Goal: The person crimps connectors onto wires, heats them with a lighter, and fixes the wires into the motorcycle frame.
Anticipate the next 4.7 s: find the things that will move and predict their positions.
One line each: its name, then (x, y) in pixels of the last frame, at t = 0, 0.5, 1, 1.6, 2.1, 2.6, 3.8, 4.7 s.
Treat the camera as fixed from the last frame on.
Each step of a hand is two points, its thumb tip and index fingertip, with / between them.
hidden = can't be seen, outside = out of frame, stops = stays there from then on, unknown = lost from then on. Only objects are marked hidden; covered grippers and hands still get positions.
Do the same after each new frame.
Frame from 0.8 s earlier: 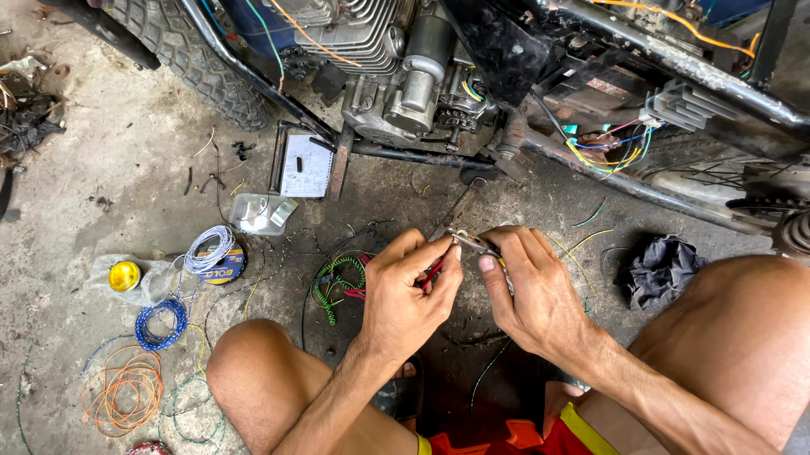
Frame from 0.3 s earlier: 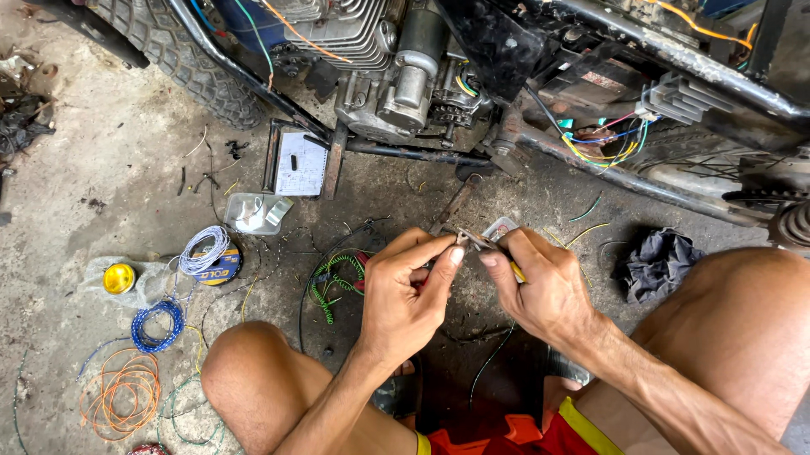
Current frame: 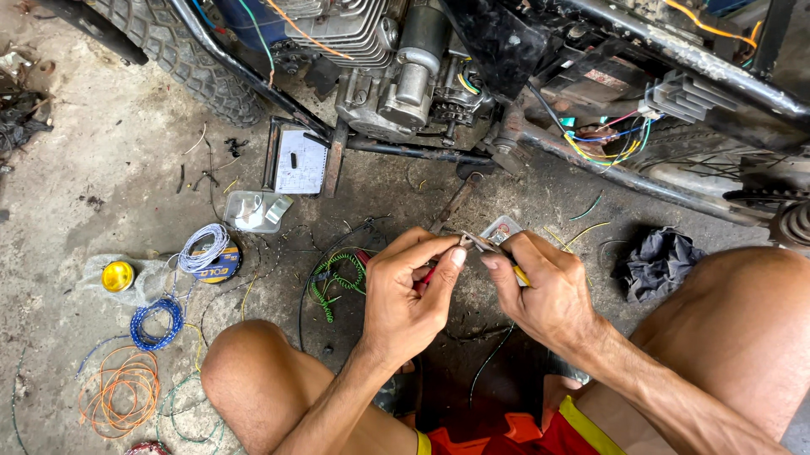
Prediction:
yellow-handled pliers: (501, 255) (504, 256) (503, 260) (504, 259) (510, 250) (507, 249) (523, 251) (543, 229)
red wire with connector and rubber boot: (425, 276) (422, 274) (424, 272) (422, 276) (436, 259) (430, 263) (441, 258) (444, 244)
left hand: (452, 251)/(465, 238) (454, 249)/(467, 243) (453, 252)/(467, 252) (456, 251)/(468, 255) (457, 254)/(470, 240) (453, 252)/(469, 244) (461, 249)/(473, 239) (453, 248)/(460, 228)
right hand: (495, 254)/(504, 267) (499, 253)/(504, 267) (496, 249)/(493, 269) (498, 251)/(501, 278) (514, 241)/(507, 267) (515, 238)/(507, 268) (521, 243)/(522, 270) (546, 219)/(533, 254)

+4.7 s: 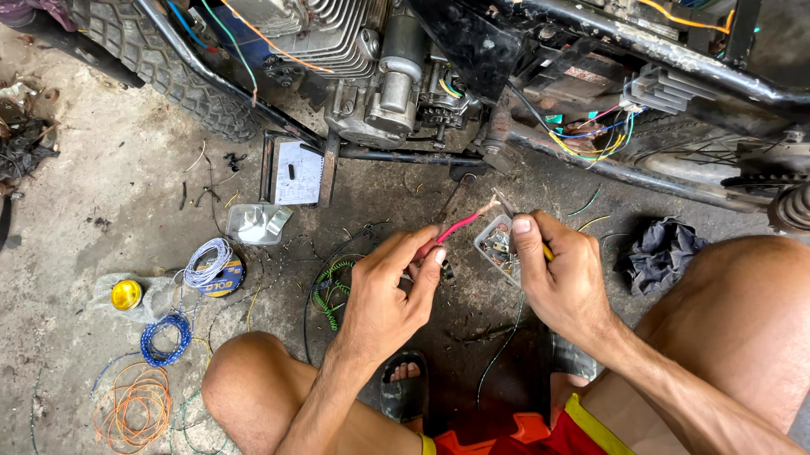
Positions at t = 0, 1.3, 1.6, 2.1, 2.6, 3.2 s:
yellow-handled pliers: (526, 229) (529, 231) (540, 223) (537, 221) (639, 168) (699, 161)
red wire with connector and rubber boot: (427, 249) (427, 242) (438, 234) (441, 233) (474, 127) outside
left hand: (436, 253)/(442, 233) (437, 247)/(441, 225) (430, 248)/(428, 217) (435, 243)/(440, 232) (469, 140)/(461, 143) outside
right hand: (529, 219)/(519, 254) (530, 216)/(514, 254) (545, 207)/(522, 242) (538, 209)/(527, 244) (609, 174)/(627, 186) (677, 165)/(700, 193)

